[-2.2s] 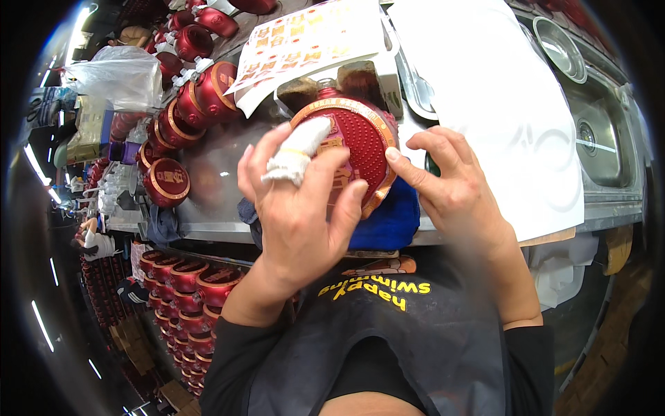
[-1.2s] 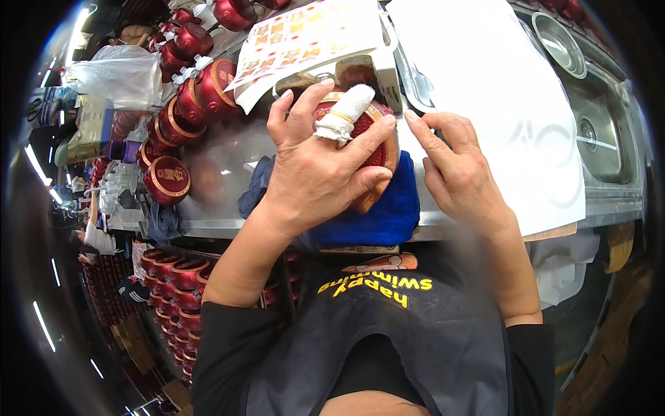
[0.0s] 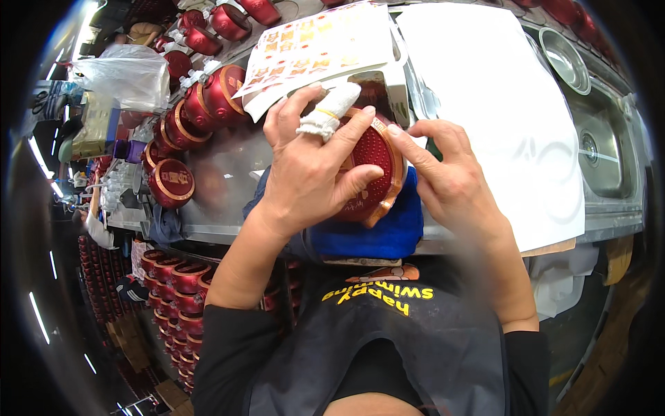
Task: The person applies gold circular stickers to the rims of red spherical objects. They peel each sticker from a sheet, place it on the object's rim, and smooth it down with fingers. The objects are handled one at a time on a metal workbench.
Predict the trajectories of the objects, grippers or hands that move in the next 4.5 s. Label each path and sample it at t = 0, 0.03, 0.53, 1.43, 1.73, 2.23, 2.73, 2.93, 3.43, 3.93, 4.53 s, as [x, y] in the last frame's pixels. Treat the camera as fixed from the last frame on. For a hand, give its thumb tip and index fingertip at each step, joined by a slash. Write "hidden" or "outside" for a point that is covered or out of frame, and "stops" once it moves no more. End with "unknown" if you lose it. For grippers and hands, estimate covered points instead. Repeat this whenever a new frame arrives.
green plastic scraper: [433, 149] [431, 149] [434, 149] [433, 187] [427, 201] hidden hidden hidden hidden hidden hidden
left hand: [383, 176]/[373, 116] [382, 172]/[371, 112] [368, 157]/[346, 106] [360, 219]/[357, 212] [336, 218]/[333, 221] [309, 228]/[322, 216] [333, 208]/[326, 208] [332, 204]/[326, 206] [347, 203]/[311, 179] stops
right hand: [432, 166]/[396, 128] [431, 166]/[393, 130] [428, 170]/[395, 135] [428, 202]/[394, 170] [430, 218]/[391, 180] [422, 230]/[385, 194] [434, 228]/[392, 191] stops

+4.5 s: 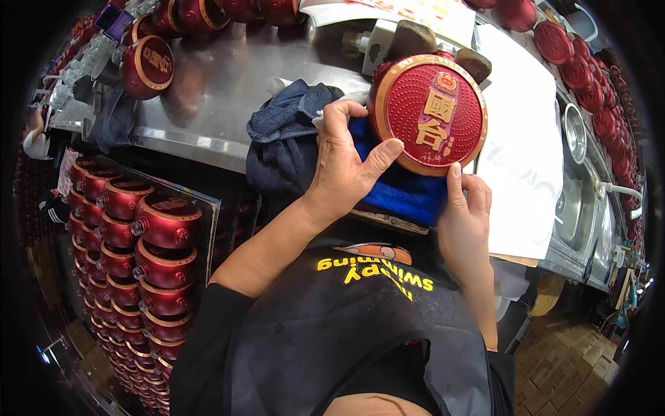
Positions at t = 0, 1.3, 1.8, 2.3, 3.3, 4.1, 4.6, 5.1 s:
green plastic scraper: hidden hidden hidden hidden hidden [501, 205] [479, 142] [448, 73]
left hand: [403, 150]/[359, 111] [416, 174]/[362, 84] [381, 124]/[369, 89] [381, 124]/[370, 90] [468, 179]/[484, 121] [438, 202]/[466, 170] [386, 181]/[368, 110] [390, 173]/[356, 89]

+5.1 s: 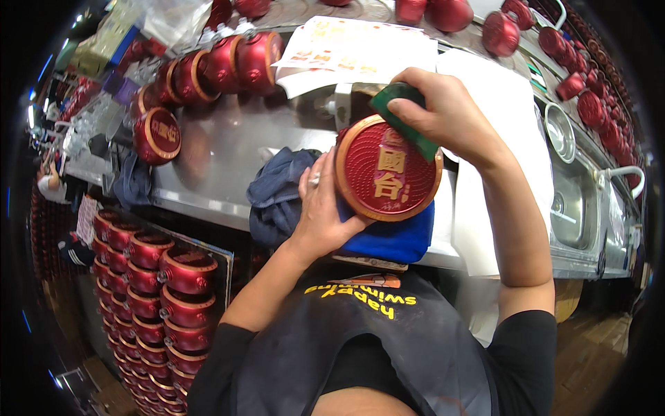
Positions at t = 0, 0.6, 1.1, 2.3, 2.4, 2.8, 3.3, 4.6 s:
green plastic scraper: [404, 120] [363, 117] [459, 194] [458, 208] [458, 209] [456, 210] [453, 212] [465, 208]
left hand: [371, 218]/[331, 149] [379, 213]/[337, 148] [356, 202]/[340, 145] [347, 191]/[341, 146] [347, 191]/[341, 147] [353, 197]/[341, 150] [356, 201]/[340, 150] [358, 196]/[341, 183]
right hand: [404, 91]/[406, 78] [354, 102]/[366, 90] [454, 182]/[458, 169] unknown

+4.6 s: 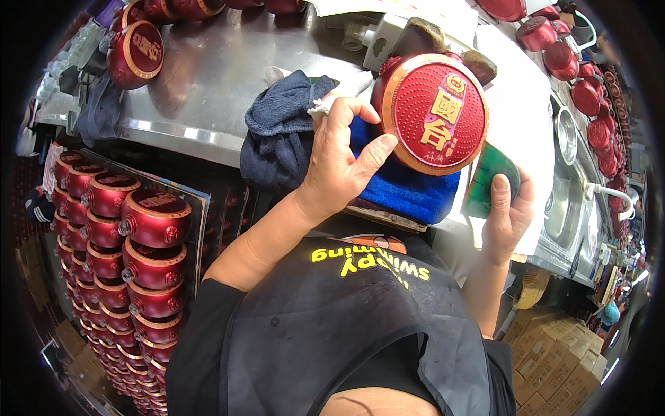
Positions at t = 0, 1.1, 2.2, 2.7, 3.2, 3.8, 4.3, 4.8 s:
green plastic scraper: [490, 180] hidden hidden [469, 160] [486, 163] [498, 179] [501, 180] [506, 184]
dark gray-blue wiping cloth: [281, 128] [281, 128] [281, 128] [281, 128] [317, 120] [399, 103] [412, 113] [413, 94]
left hand: [391, 141]/[370, 122] [400, 155]/[357, 95] [460, 196]/[476, 150] [395, 185]/[382, 100] [338, 127]/[323, 76] [438, 144]/[456, 130] [433, 135]/[457, 132] [444, 105]/[458, 105]
right hand: [498, 178]/[503, 159] [428, 167]/[481, 131] [463, 166]/[473, 136] [470, 152]/[477, 139] [494, 159]/[493, 146] [502, 177]/[504, 160] [508, 178]/[510, 164] [509, 180]/[511, 165]

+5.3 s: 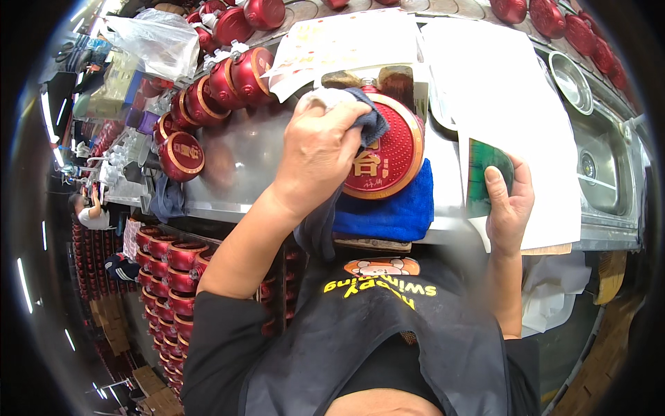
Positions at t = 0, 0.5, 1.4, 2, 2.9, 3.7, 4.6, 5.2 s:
round red bottle with gold rim: [373, 144] [373, 144] [373, 144] [373, 144] [373, 144] [373, 144] [373, 145] [196, 154]
green plastic scraper: [488, 176] [491, 179] [482, 174] [484, 179] [482, 181] [485, 183] [504, 171] outside
dark gray-blue wiping cloth: [348, 130] [342, 162] [354, 136] [348, 156] [359, 161] [352, 185] [307, 202] [307, 202]
left hand: [357, 132]/[372, 117] [360, 187]/[380, 167] [366, 149]/[383, 131] [364, 171]/[380, 158] [372, 145]/[388, 132] [403, 185]/[418, 171] [357, 134]/[334, 101] [201, 153]/[175, 171]
right hand: [489, 169]/[491, 153] [491, 173]/[493, 155] [482, 170]/[487, 153] [487, 173]/[491, 156] [479, 177]/[483, 161] [484, 176]/[489, 159] [516, 163]/[516, 147] outside

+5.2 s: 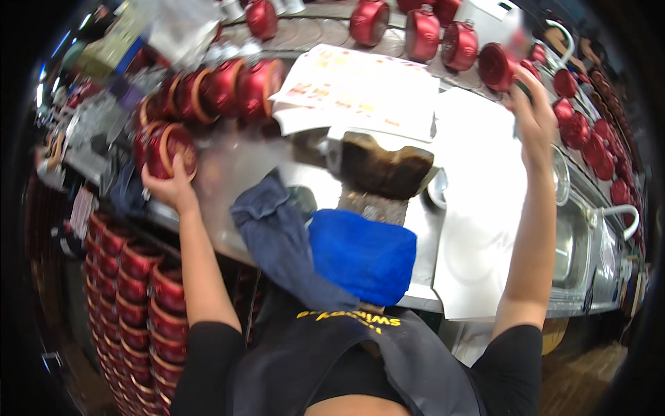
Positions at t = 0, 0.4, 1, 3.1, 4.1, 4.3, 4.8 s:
dark gray-blue wiping cloth: [279, 237] [279, 237] [247, 223] [237, 225] stops
round red bottle with plain rim: [497, 68] [453, 46] [525, 101] [371, 210] stops
left hand: [178, 153]/[146, 164] [276, 231]/[258, 207] [228, 166]/[216, 144] [349, 189]/[350, 161] [369, 240]/[328, 166] [368, 235]/[327, 165] [366, 235]/[329, 166]
right hand: [515, 89]/[512, 70] [452, 19]/[465, 24] [567, 72]/[556, 67] [510, 159]/[515, 161] [377, 187]/[392, 179] [376, 186]/[392, 177] [379, 174]/[390, 166]

